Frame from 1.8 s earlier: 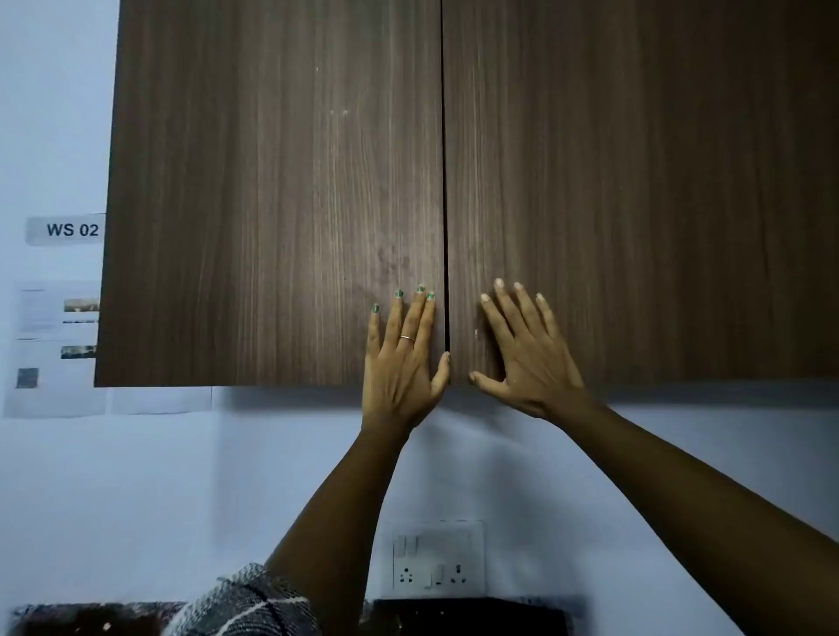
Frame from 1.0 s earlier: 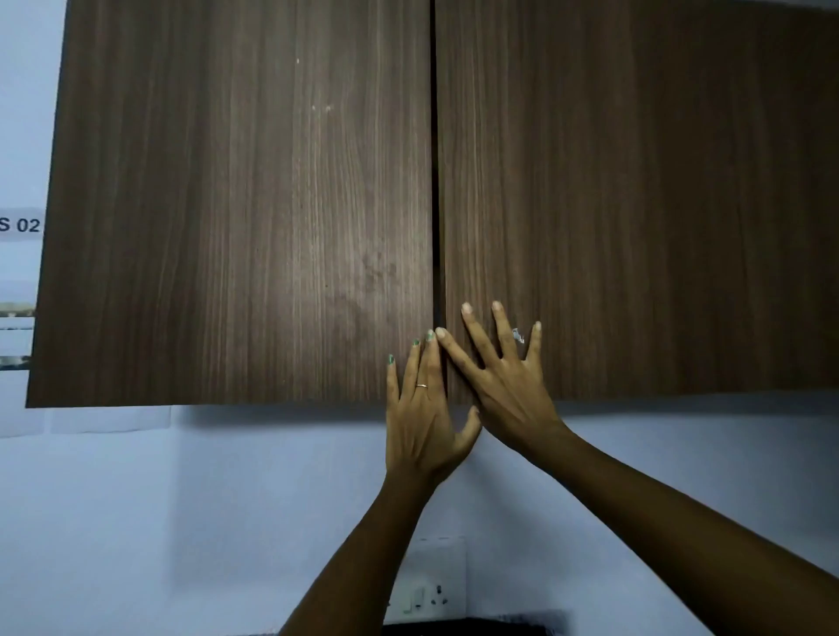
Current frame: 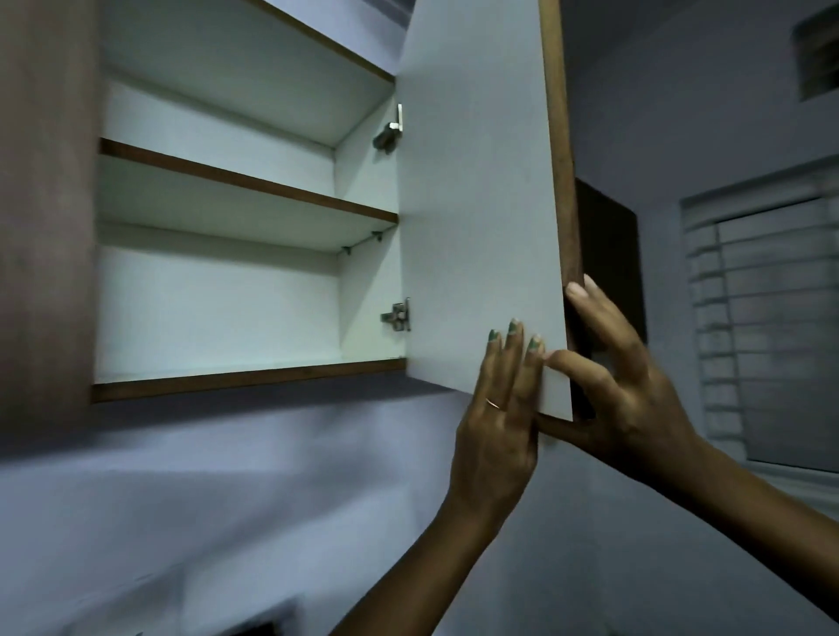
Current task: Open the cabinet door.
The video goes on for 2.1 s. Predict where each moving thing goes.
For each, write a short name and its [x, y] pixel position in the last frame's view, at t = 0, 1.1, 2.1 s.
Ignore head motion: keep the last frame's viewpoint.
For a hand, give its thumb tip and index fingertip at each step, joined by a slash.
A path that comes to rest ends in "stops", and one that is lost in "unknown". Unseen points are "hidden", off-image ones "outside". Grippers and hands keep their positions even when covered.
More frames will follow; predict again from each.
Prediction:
wooden cabinet door with white inner face: [485, 190] [554, 204] hidden
wooden cabinet door with white inner face: [47, 203] [47, 203] outside
left hand: [522, 400]/[543, 334] [604, 416]/[608, 355] [119, 382]/[63, 302]
right hand: [517, 399]/[538, 343] [611, 420]/[626, 313] [40, 332]/[78, 320]

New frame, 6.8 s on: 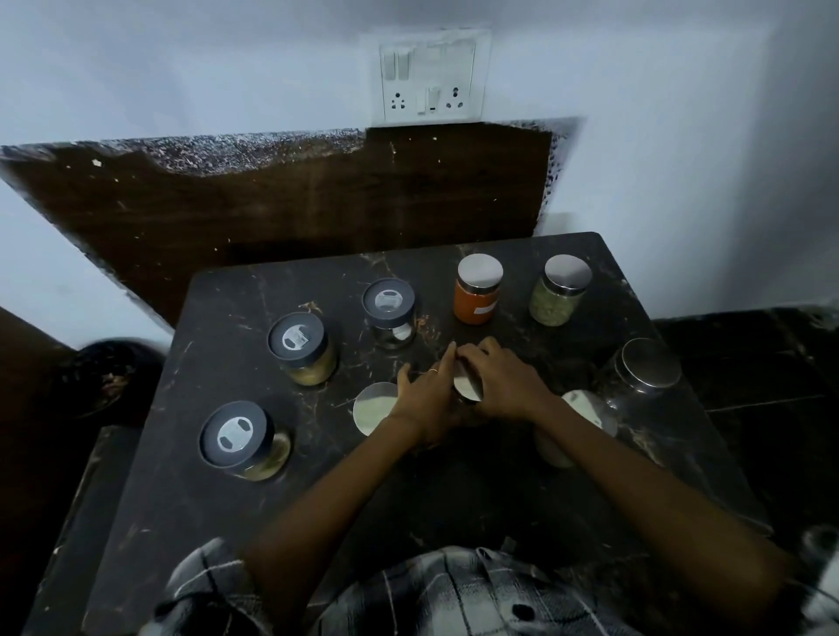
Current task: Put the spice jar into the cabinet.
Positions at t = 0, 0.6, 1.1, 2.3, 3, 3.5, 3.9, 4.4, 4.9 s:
glass cinnamon jar with steel lid: [467, 391] [460, 191] outside outside hidden hidden outside outside outside
right hand: [458, 408]/[455, 350] [411, 159]/[452, 127] outside unknown

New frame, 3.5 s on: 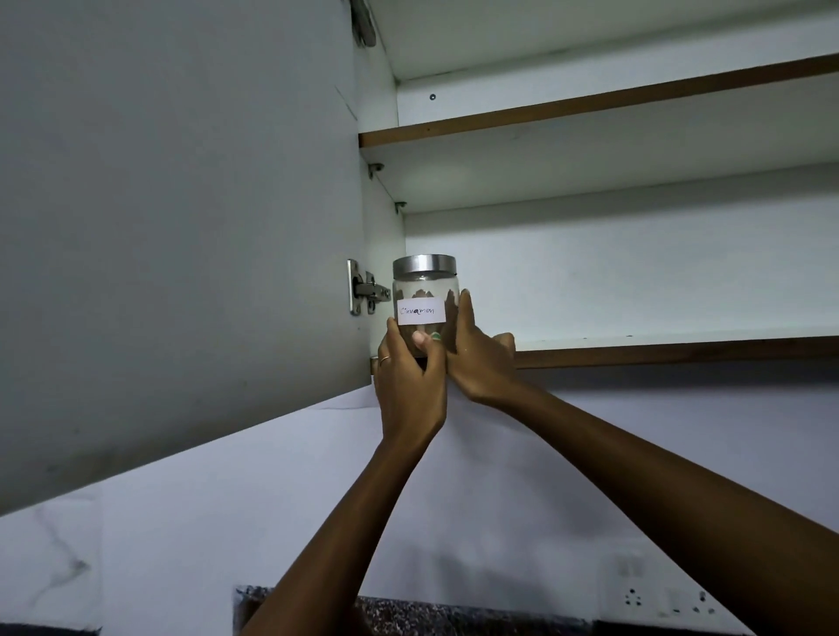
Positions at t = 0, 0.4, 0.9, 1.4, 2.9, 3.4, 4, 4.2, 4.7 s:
glass black pepper jar with steel lid: outside outside outside outside outside [794, 509] [804, 469] [821, 459] [794, 432]
left hand: [423, 332]/[406, 315] [435, 333]/[383, 319] [493, 443]/[462, 382] outside outside [782, 440]/[719, 426] [763, 429]/[738, 425] [777, 438]/[752, 423] [732, 420]/[704, 390]
right hand: [414, 326]/[464, 281] [430, 343]/[458, 310] [471, 435]/[473, 377] outside outside outside/[757, 540] outside/[795, 468] [804, 569]/[835, 447] [803, 549]/[801, 408]

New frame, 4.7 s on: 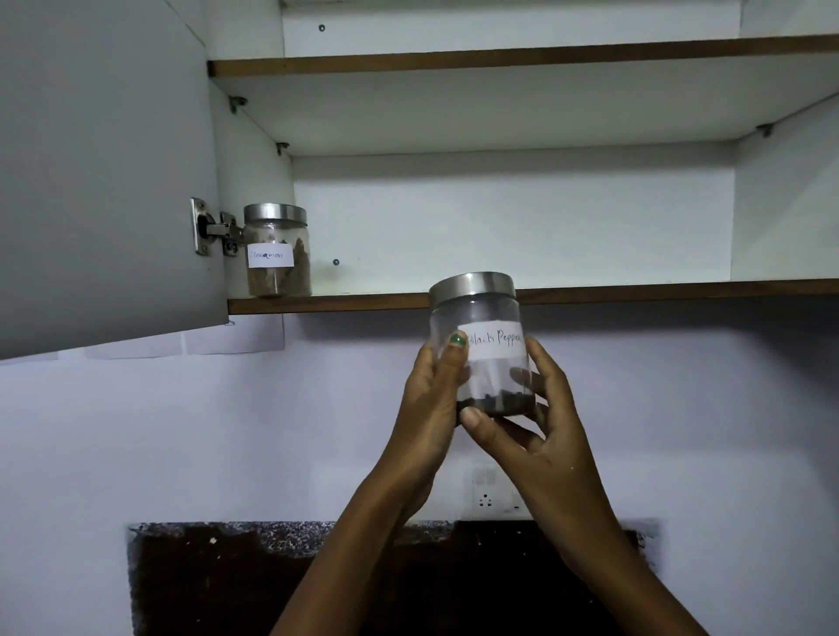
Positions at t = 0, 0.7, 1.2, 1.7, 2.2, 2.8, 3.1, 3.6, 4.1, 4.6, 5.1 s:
glass black pepper jar with steel lid: [480, 345] [361, 239] [343, 246] stops
glass cinnamon jar with steel lid: outside outside outside outside outside outside outside outside outside [496, 414] [466, 373]
left hand: [461, 341]/[473, 323] [348, 236]/[343, 221] [335, 264]/[323, 242] [326, 268]/[318, 249] [446, 403]/[439, 356] outside outside outside outside/[628, 592] [518, 413]/[494, 366] [470, 367]/[462, 345]
right hand: [473, 425]/[517, 332] [340, 291]/[397, 222] [340, 273]/[382, 233] [330, 274]/[376, 245] [445, 413]/[432, 372] outside outside outside outside/[644, 558] [505, 372]/[506, 328] [520, 423]/[442, 438]

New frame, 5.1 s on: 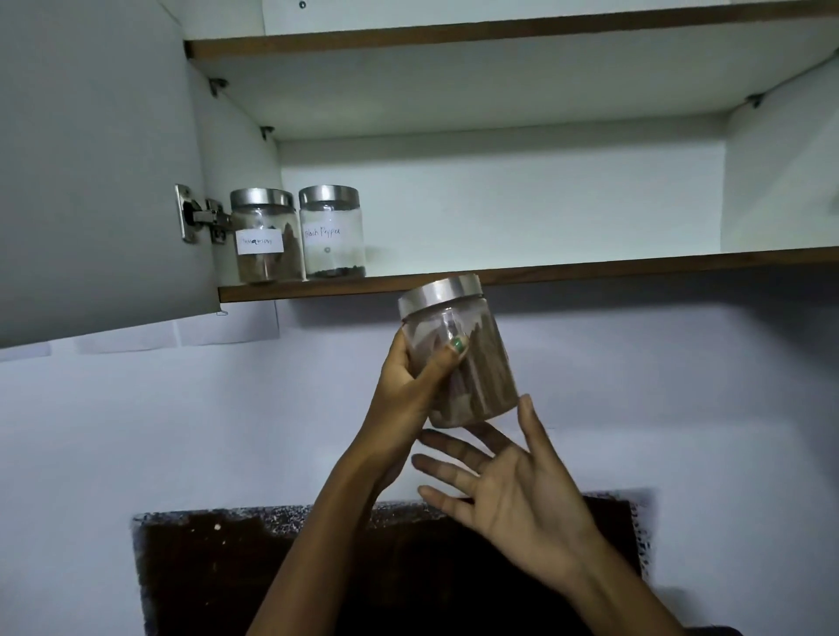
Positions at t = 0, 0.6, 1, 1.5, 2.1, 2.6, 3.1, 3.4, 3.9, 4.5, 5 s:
glass cinnamon jar with steel lid: [459, 351] [462, 324] [444, 318] [442, 287] [392, 225] [391, 228] hidden hidden hidden hidden hidden
left hand: [462, 343]/[454, 323] [430, 331]/[456, 314] [411, 325]/[443, 315] [414, 297]/[408, 261] [393, 273]/[388, 265] [385, 272]/[372, 255] [534, 418]/[500, 363] [724, 620]/[681, 543] outside outside outside
right hand: [512, 397]/[436, 415] [430, 400]/[502, 360] [418, 384]/[487, 355] [399, 340]/[478, 257] [394, 252]/[435, 207] [380, 262]/[431, 231] [506, 382]/[518, 343] [688, 569]/[678, 536] outside outside outside

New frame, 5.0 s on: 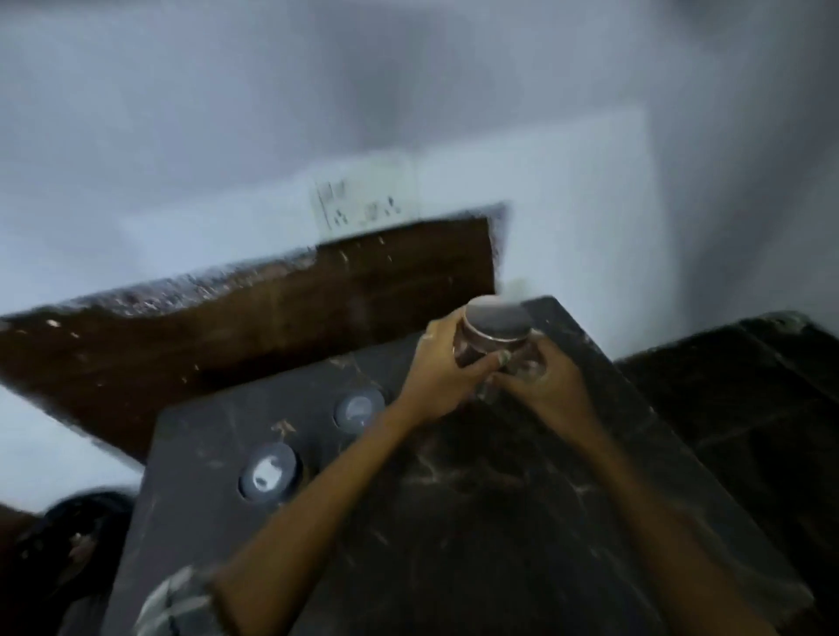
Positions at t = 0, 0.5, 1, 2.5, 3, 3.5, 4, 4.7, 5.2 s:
glass cloves jar with steel lid: [496, 341] [182, 144] outside outside outside outside hidden hidden hidden
left hand: [507, 351]/[487, 312] [219, 140]/[190, 103] outside outside outside outside [194, 253]/[132, 190] [347, 437]/[322, 394] [419, 402]/[403, 360]
right hand: [485, 376]/[505, 341] [235, 172]/[258, 135] outside/[82, 42] outside outside outside [158, 235]/[150, 143] [384, 389]/[393, 343] [413, 369]/[440, 349]

